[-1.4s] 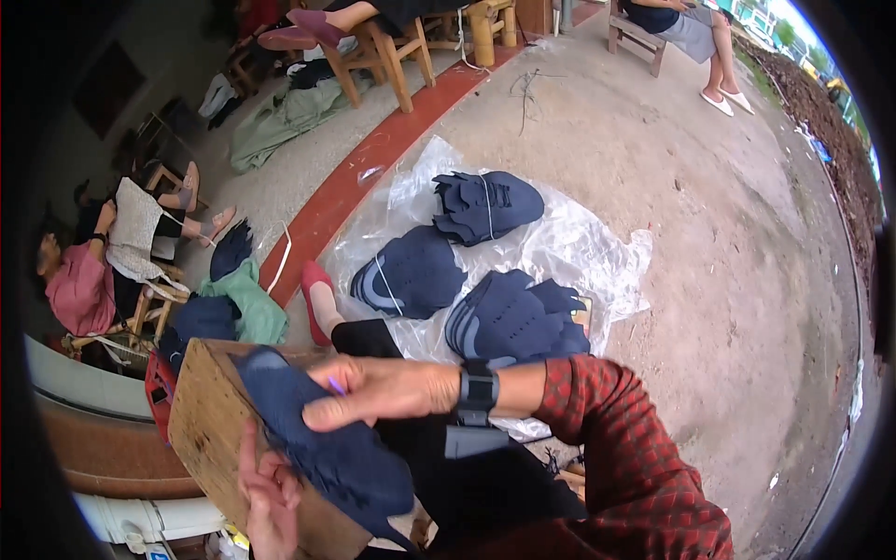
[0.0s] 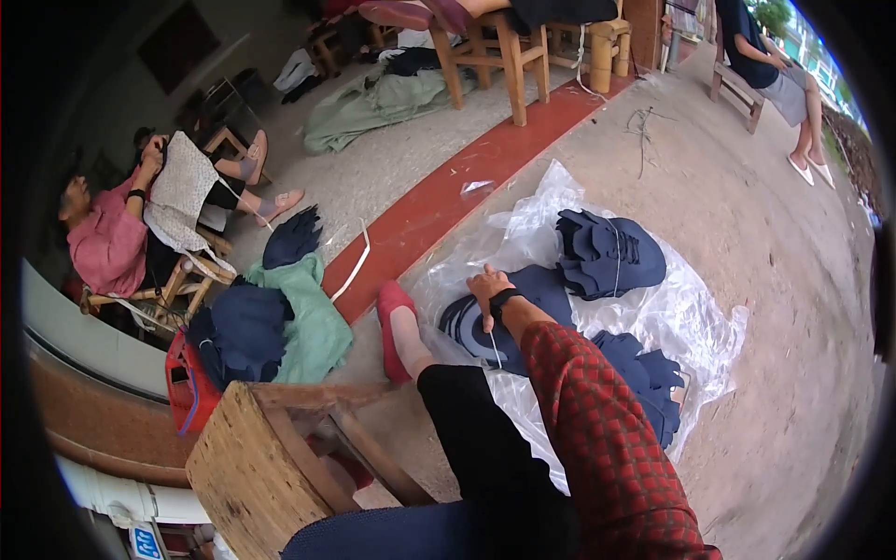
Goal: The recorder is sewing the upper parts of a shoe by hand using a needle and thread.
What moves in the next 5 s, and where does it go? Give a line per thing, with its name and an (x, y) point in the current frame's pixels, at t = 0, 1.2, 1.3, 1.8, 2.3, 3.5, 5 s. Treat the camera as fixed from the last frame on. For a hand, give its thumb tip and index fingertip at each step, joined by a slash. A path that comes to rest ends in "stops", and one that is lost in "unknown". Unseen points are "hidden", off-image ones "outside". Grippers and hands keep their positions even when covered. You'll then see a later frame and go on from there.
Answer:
navy fabric shoe upper: (381, 536) (376, 529) (378, 533) (398, 539) (517, 419) (529, 371) (529, 371)
tied bundle of navy uppers with light blue stripes: (504, 321) (680, 305) (696, 320) (689, 358) stops
loose stack of navy uppers with light blue stripes: (637, 385) (637, 385) (637, 385) (637, 385) (637, 385) (589, 426) (628, 428)
left hand: outside outside outside outside outside/(373, 558) outside outside
right hand: (491, 328)/(474, 290) (704, 290)/(704, 295) (723, 305)/(718, 312) (678, 333)/(681, 341) (572, 404)/(554, 402) (585, 390)/(575, 357) (459, 433)/(462, 428)

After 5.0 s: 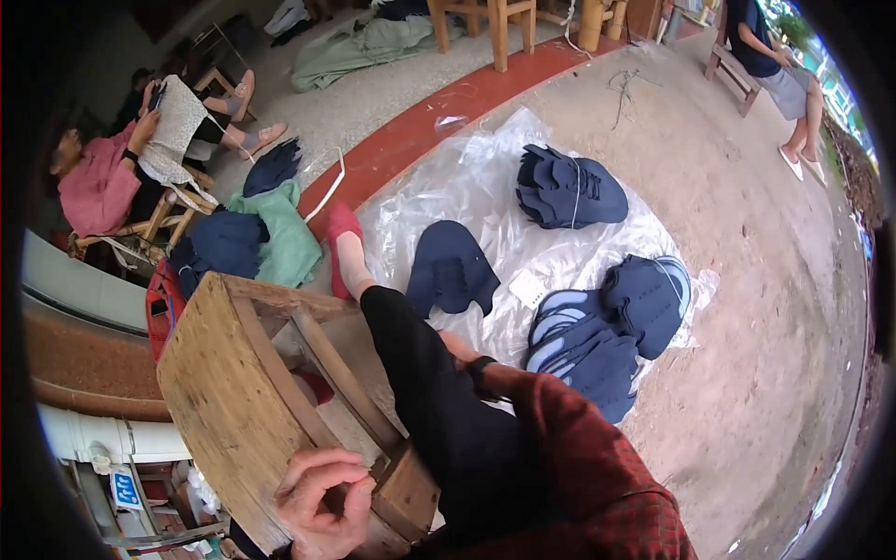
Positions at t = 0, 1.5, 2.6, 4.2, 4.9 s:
navy fabric shoe upper: hidden (598, 393) (284, 482) (244, 549) (244, 549)
purple needle: hidden hidden (538, 513) outside (395, 551)
dark lace thread: hidden hidden hidden outside (359, 554)
left hand: (366, 477)/(359, 472) (368, 444)/(369, 443) (315, 515)/(293, 512) outside outside/(360, 551)
right hand: (429, 348)/(433, 344) (585, 374)/(592, 363) (527, 522)/(520, 513) outside/(431, 537) (356, 555)/(342, 539)

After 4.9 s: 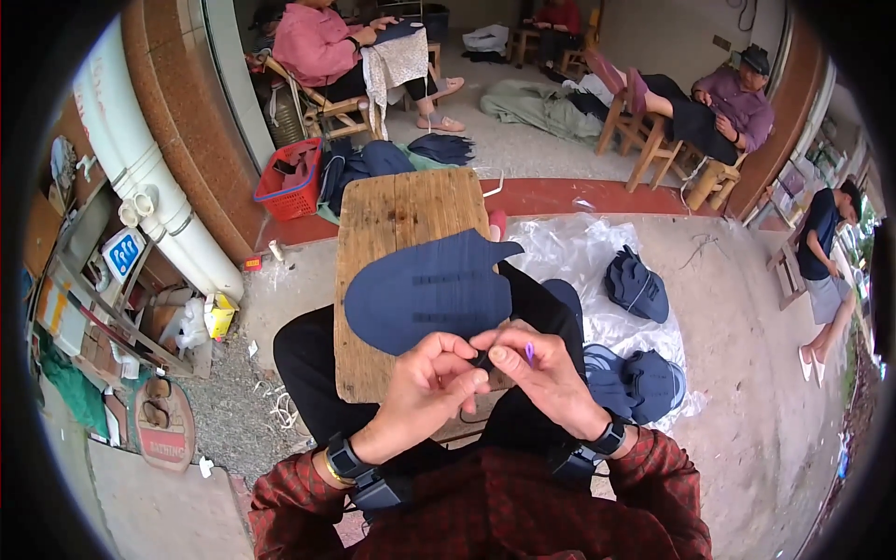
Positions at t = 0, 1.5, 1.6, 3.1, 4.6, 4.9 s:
purple needle: (529, 353) (508, 316) (506, 317) (485, 336) (462, 351) (460, 357)
dark lace thread: (483, 361) (485, 323) (484, 323) (472, 339) hidden hidden
left hand: (475, 370)/(480, 363) (477, 337)/(478, 338) (479, 337)/(480, 340) (470, 346)/(475, 351) (452, 352)/(453, 365) (457, 364)/(456, 367)
right hand: (489, 355)/(476, 345) (508, 326)/(477, 321) (507, 328)/(477, 323) (486, 351)/(471, 341) (470, 365)/(460, 356) (468, 374)/(458, 374)

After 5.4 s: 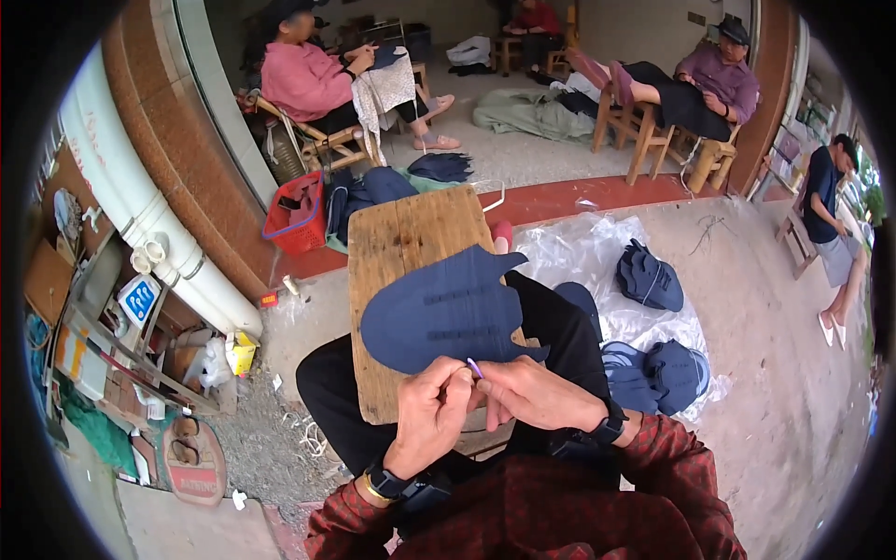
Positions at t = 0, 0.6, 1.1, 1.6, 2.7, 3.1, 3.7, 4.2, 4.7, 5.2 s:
purple needle: (475, 368) (472, 369) (467, 371) (471, 362) (525, 379) hidden hidden hidden hidden hidden
dark lace thread: hidden hidden (458, 369) hidden (489, 378) (518, 393) (618, 441) (659, 442) (687, 436) (695, 429)
left hand: (465, 373)/(465, 380) (467, 372)/(467, 380) (458, 368)/(457, 362) (466, 362)/(459, 362) (461, 345)/(475, 359) (463, 482)/(468, 469) outside outside outside outside/(541, 529)
right hand: (485, 382)/(474, 389) (491, 397)/(483, 383) (490, 396)/(485, 387) (491, 388)/(486, 381) (519, 384)/(508, 378) (715, 400)/(670, 421) unknown

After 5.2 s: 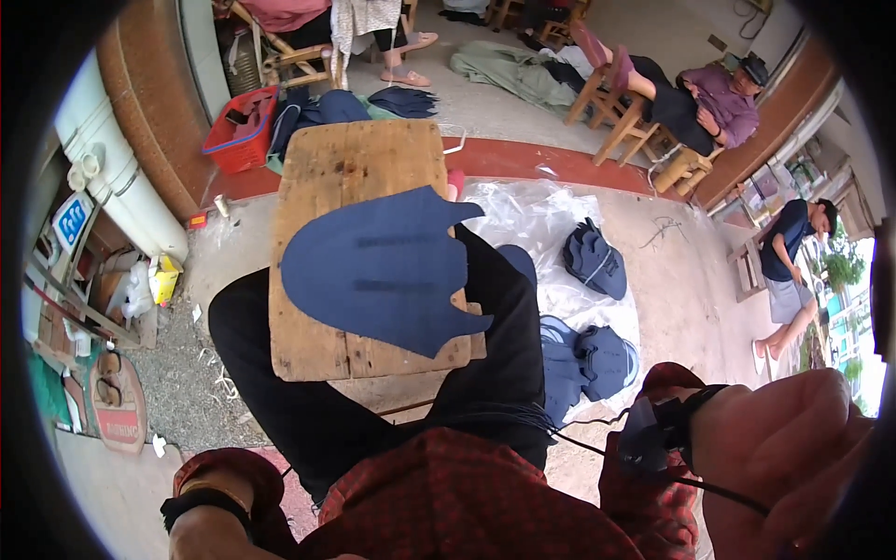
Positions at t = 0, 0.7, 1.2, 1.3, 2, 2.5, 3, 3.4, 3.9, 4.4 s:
purple needle: hidden hidden hidden (768, 350) (457, 302) (442, 308) (422, 272) (413, 273) (439, 237) (466, 201)
dark lace thread: (721, 491) (680, 527) (605, 466) (598, 460) (468, 400) (408, 365) (444, 361) (441, 362) (434, 352) (444, 355)

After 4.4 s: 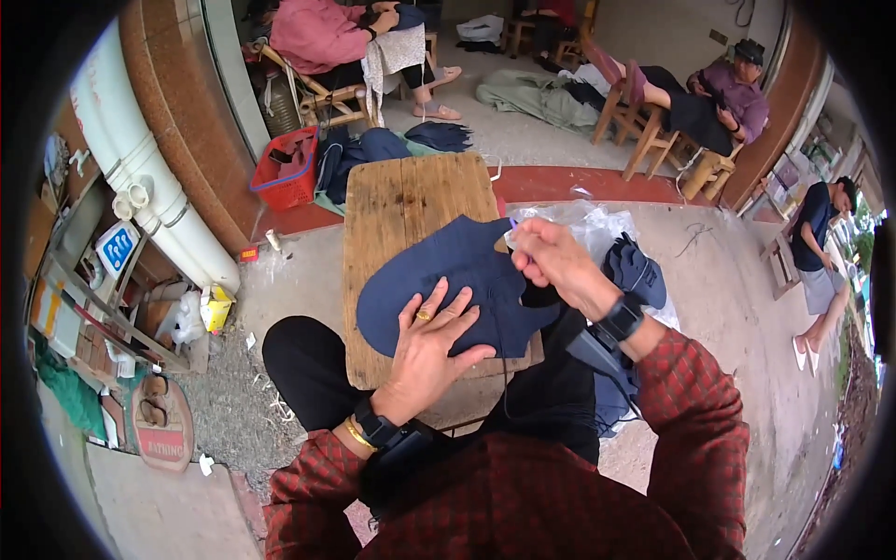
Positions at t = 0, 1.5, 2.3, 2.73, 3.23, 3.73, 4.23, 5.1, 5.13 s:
navy fabric shoe upper: (444, 290) (449, 295) (452, 291) (445, 296) (453, 293) (443, 303) (466, 304) stops
purple needle: (514, 224) hidden hidden (540, 169) (624, 98) (655, 99) (684, 101) (495, 307) (496, 305)
dark lace thread: (504, 364) (508, 387) (496, 202) (522, 235) (541, 176) (545, 194) (584, 198) (538, 261) (537, 259)
left hand: (488, 356)/(472, 309) (488, 352)/(474, 294) (488, 356)/(483, 302) (484, 360)/(470, 303) (477, 361)/(478, 313) (474, 370)/(484, 323) (480, 377)/(497, 331) (488, 339)/(477, 338) (485, 338)/(475, 339)
right hand: (520, 229)/(514, 238) (462, 253)/(471, 250) (514, 148)/(509, 157) (540, 180)/(526, 183) (605, 100)/(606, 106) (658, 100)/(652, 103) (690, 102)/(685, 101) (501, 322)/(506, 325) (501, 323)/(506, 325)

